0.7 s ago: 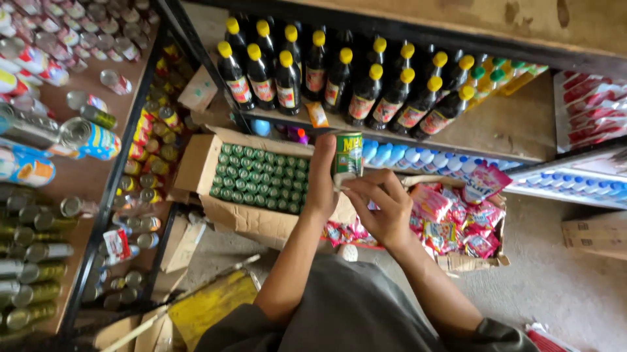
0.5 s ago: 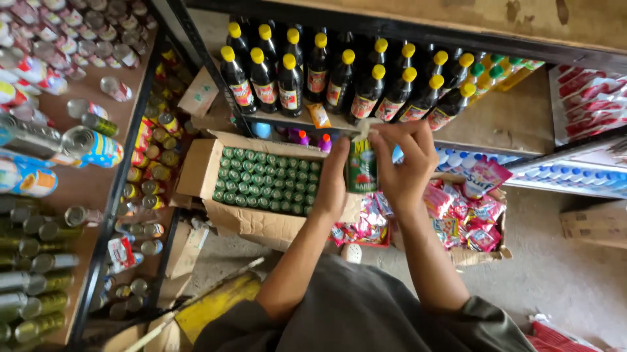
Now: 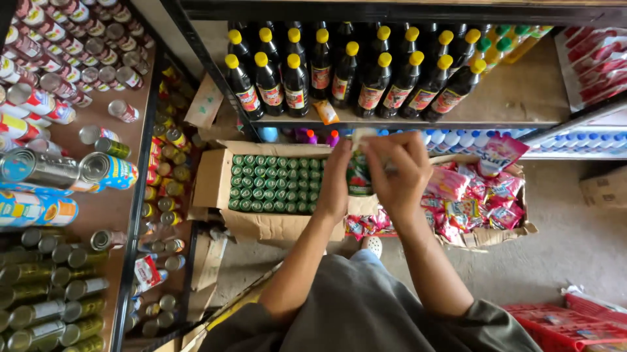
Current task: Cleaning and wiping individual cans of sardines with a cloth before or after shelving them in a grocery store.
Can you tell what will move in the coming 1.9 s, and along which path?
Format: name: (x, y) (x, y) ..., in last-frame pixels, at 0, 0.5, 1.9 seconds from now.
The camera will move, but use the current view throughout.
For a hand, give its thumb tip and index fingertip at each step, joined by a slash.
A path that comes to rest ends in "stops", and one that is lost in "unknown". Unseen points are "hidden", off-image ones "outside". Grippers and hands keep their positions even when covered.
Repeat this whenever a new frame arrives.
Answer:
green sardine can: (360, 169) (338, 158) (325, 156)
small whitish wiping cloth: (362, 136) (335, 158) (321, 180)
left hand: (349, 146)/(352, 132) (322, 133)/(343, 130) (306, 138)/(317, 143)
right hand: (364, 143)/(369, 146) (339, 166)/(345, 166) (325, 185)/(324, 182)

